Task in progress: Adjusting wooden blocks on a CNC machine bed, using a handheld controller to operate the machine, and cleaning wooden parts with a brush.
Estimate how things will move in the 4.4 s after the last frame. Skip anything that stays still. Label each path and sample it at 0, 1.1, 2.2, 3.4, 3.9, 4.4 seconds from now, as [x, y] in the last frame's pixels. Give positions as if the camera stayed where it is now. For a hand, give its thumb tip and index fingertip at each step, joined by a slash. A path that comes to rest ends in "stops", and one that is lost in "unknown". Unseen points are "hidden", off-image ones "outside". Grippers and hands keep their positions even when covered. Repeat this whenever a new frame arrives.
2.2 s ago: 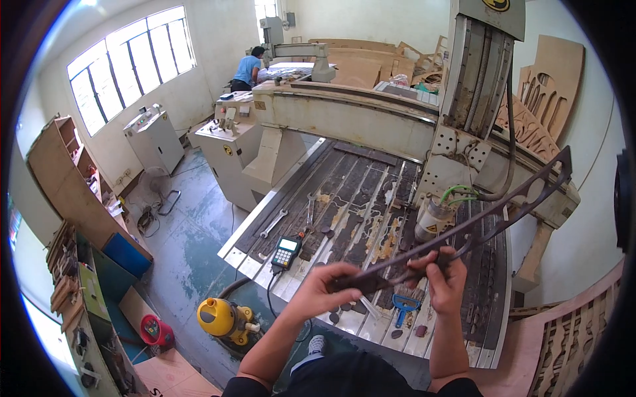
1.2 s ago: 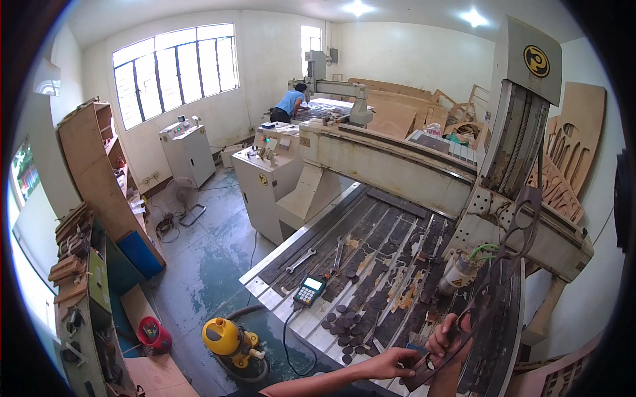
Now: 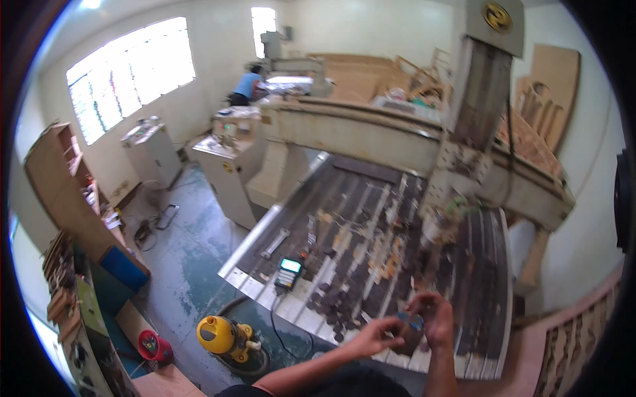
long dark wooden strip with round holes: [437, 276] [381, 263] [350, 269] [325, 308] [321, 329] [326, 337]
left hand: [403, 341]/[404, 333] [381, 333]/[378, 323] [367, 326]/[360, 320] [372, 329]/[364, 317] [371, 350]/[356, 340] [374, 359]/[361, 350]
right hand: [440, 300]/[417, 298] [381, 337]/[386, 331] [368, 331]/[376, 328] [387, 325]/[395, 320] [373, 346]/[380, 346] [378, 358]/[382, 356]

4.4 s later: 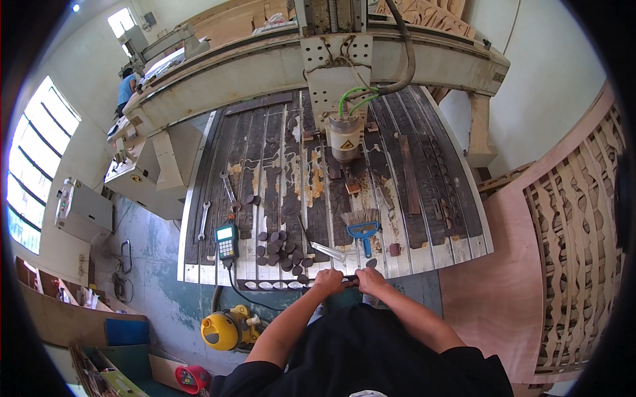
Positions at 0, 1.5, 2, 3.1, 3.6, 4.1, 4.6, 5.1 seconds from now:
long dark wooden strip with round holes: [296, 285] [302, 278] [311, 281] [327, 319] [328, 313] [326, 317] [326, 312] [325, 311]
wooden-handled chisel: [386, 194] [386, 194] [386, 194] [389, 200] [362, 265] [369, 253] [355, 273] [374, 255]
left hand: [352, 284]/[336, 280] [341, 285]/[331, 268] [319, 291]/[314, 274] [332, 331]/[320, 322] [330, 324]/[324, 320] [326, 324]/[322, 319] [327, 322]/[322, 315] [327, 319]/[321, 312]
right hand: [356, 281]/[360, 278] [360, 270]/[364, 267] [372, 270]/[375, 265] [385, 204]/[387, 204] [358, 267]/[362, 260] [359, 258]/[364, 252] [357, 269]/[362, 261] [375, 250]/[378, 247]

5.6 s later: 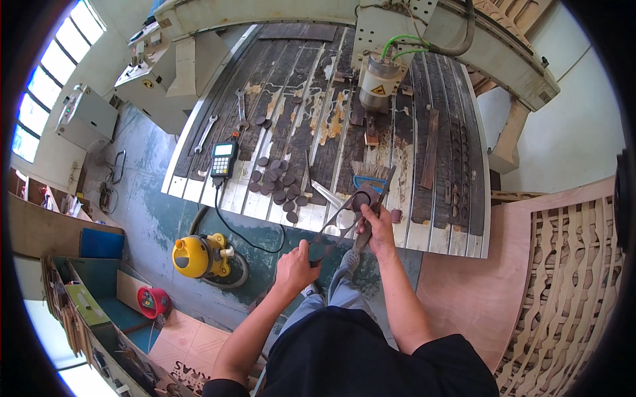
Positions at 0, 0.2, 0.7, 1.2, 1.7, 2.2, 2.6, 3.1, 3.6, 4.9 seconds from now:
long dark wooden strip with round holes: [313, 251] [313, 247] [307, 228] [312, 232] [304, 247] [292, 244] [262, 247] [260, 247] [275, 254] [288, 270]
wooden-handled chisel: [376, 208] [381, 202] [371, 203] [368, 193] [364, 201] [359, 211] [405, 247] [396, 263] [383, 248] [367, 218]
left hand: [317, 264]/[303, 253] [324, 258]/[303, 248] [335, 209]/[333, 188] [332, 203]/[334, 181] [329, 210]/[327, 193] [320, 219]/[322, 206] [331, 277]/[335, 268] [318, 279]/[319, 274] [317, 266]/[321, 253] [308, 256]/[301, 249]
right hand: [365, 206]/[364, 206] [362, 201]/[364, 199] [344, 204]/[348, 195] [342, 200]/[349, 189] [345, 196]/[346, 194] [341, 208]/[341, 197] [378, 254]/[367, 249] [361, 273]/[361, 265] [351, 259]/[343, 240] [365, 217]/[363, 218]

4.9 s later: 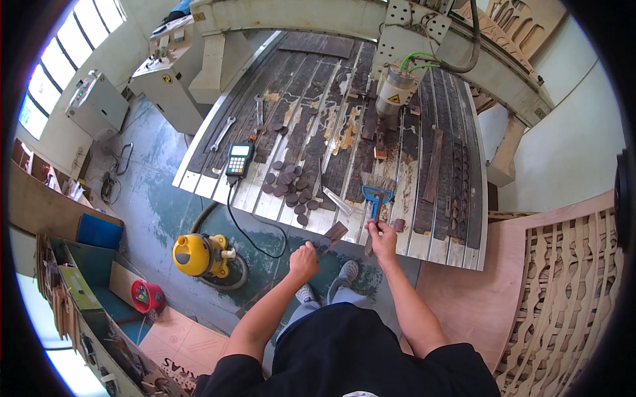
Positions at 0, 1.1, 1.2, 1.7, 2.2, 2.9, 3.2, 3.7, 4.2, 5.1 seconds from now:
long dark wooden strip with round holes: [293, 271] [306, 274] [306, 276] [306, 276] [306, 270] [304, 273] [310, 275] [311, 282] [316, 285] [307, 239]
wooden-handled chisel: [375, 223] [349, 235] [367, 230] [345, 238] [371, 227] [359, 211] [357, 215] [355, 215] [360, 217] [379, 214]
left hand: [314, 259]/[307, 251] [316, 265]/[313, 260] [316, 273]/[312, 268] [318, 274]/[313, 266] [316, 272]/[309, 264] [330, 256]/[319, 251] [330, 259]/[323, 254] [335, 265]/[332, 259] [340, 262]/[334, 258] [324, 229]/[321, 228]
right hand: [372, 223]/[369, 225] [344, 229]/[346, 228] [351, 229]/[353, 228] [345, 233]/[346, 232] [361, 228]/[360, 226] [344, 215]/[350, 206] [346, 217]/[355, 203] [347, 220]/[356, 215] [353, 216]/[361, 215] [383, 223]/[383, 213]

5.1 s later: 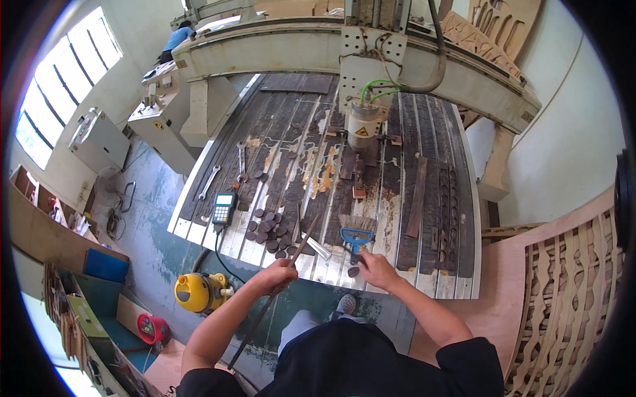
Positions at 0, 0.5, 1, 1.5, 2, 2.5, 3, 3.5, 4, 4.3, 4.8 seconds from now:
long dark wooden strip with round holes: [276, 288] [265, 219] [291, 180] [300, 171] stops
wooden-handled chisel: [356, 256] [350, 247] [356, 233] [374, 183] [374, 176] [370, 181] [347, 241] [342, 236] stops
handheld CNC controller with keypad: [224, 208] [224, 208] [224, 208] [224, 208] [224, 208] [224, 208] [223, 210] [224, 211] [238, 193] [260, 195] [266, 202]
left hand: [298, 275]/[297, 274] [285, 204]/[272, 206] [285, 163]/[279, 171] [288, 187]/[279, 178] [288, 186]/[278, 177] [288, 187]/[278, 177] [232, 226]/[211, 214] [230, 223]/[215, 219] [248, 214]/[238, 206] [255, 212]/[256, 207] [263, 217]/[262, 209]
right hand: [360, 265]/[360, 255] [349, 251]/[355, 247] [353, 243]/[359, 241] [377, 187]/[380, 187] [379, 181]/[380, 182] [377, 189]/[378, 188] [349, 248]/[352, 240] [345, 250]/[348, 240] [264, 231]/[273, 210] [263, 220]/[276, 208] [269, 226]/[284, 213]

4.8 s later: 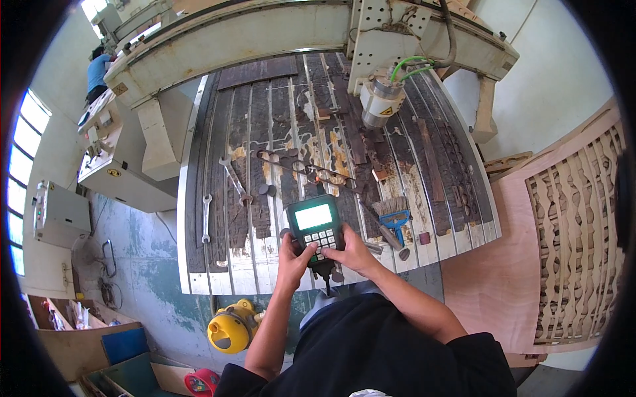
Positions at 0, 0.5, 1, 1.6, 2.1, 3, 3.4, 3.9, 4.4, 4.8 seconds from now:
blue hand brush: [395, 218] [395, 218] [395, 218] [395, 218] [395, 218] [390, 227] [414, 194] [408, 142] [390, 136] [383, 131]
left hand: [314, 244]/[305, 234] [320, 249]/[308, 237] [322, 247]/[310, 231] [321, 247]/[308, 232] [320, 243]/[308, 231] [304, 234]/[295, 230] [303, 232]/[295, 232] [303, 233]/[295, 232] [300, 233]/[294, 233] [298, 236]/[289, 236]
right hand: [323, 250]/[328, 228] [329, 254]/[332, 229] [332, 257]/[334, 228] [330, 253]/[333, 228] [328, 251]/[333, 226] [395, 243]/[400, 239] [418, 189]/[420, 185] [410, 144]/[412, 143] [393, 134]/[395, 134] [387, 132]/[388, 131]

